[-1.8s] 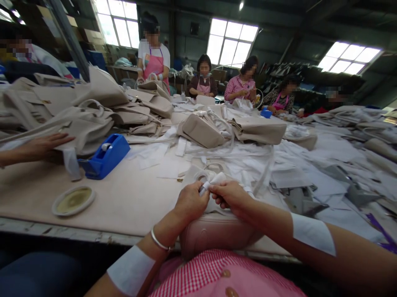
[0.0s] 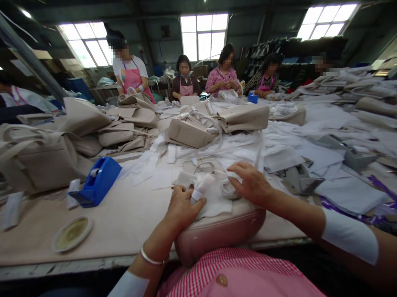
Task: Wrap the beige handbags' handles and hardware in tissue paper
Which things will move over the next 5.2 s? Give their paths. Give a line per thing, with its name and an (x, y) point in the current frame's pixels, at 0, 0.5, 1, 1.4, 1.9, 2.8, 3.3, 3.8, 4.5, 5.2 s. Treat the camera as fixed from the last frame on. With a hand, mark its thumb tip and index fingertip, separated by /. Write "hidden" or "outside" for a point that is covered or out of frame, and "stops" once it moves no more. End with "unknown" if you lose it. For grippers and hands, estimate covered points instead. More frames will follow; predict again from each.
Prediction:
beige handbag with tissue-wrapped straps: (217, 213) (220, 211) (217, 213) (224, 211) (229, 210) (227, 210) (225, 213) (221, 211) (224, 205) (224, 207)
left hand: (204, 198)/(198, 198) (181, 190)/(180, 191) (185, 195)/(179, 190) (222, 209)/(220, 211) unknown
right hand: (230, 179)/(226, 173) (238, 185)/(236, 187) unknown

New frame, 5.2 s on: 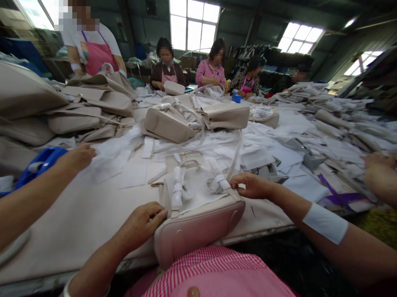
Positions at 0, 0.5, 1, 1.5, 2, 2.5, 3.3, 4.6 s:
beige handbag with tissue-wrapped straps: (198, 208) (197, 208) (198, 208) (198, 207) (200, 206) (199, 206) (196, 207) (175, 190)
left hand: (167, 211)/(163, 224) (152, 201)/(153, 209) (167, 205)/(165, 216) (165, 222)/(164, 230) (171, 220)/(175, 225) (167, 217)/(168, 224) (160, 210)/(161, 210) unknown
right hand: (239, 190)/(234, 192) (230, 176)/(226, 180) (210, 177)/(215, 181) (228, 180)/(224, 185) (228, 183)/(223, 191) (228, 185)/(224, 194) (226, 188)/(217, 183) (216, 173)/(206, 177)

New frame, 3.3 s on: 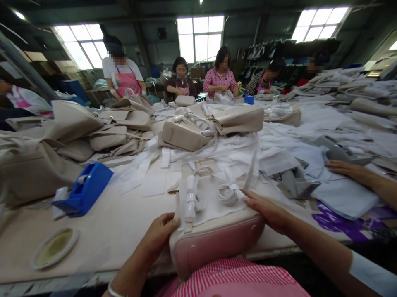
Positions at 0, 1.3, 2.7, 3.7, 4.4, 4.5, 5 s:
beige handbag with tissue-wrapped straps: (214, 216) (193, 199) (202, 220) (199, 221) (197, 224) stops
right hand: (244, 197)/(235, 191) (232, 181)/(223, 185) (215, 190)/(218, 189) (177, 198)/(172, 198) (169, 205)/(168, 200) (168, 204)/(166, 195) (190, 215)/(181, 198)

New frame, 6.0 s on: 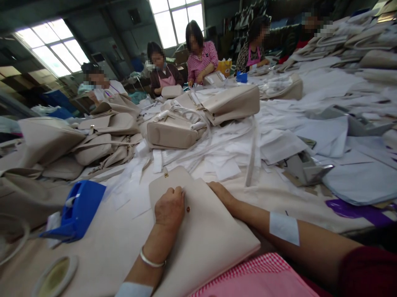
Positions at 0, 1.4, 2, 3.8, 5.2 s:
beige handbag with tissue-wrapped straps: (198, 233) (192, 234) (190, 232) (192, 233) (201, 238)
left hand: (182, 192)/(179, 194) (166, 215)/(153, 205) (159, 226)/(151, 229) unknown
right hand: (205, 198)/(202, 193) (211, 215)/(220, 212) (190, 194)/(196, 194) (191, 196)/(197, 197) (186, 234)/(176, 218)

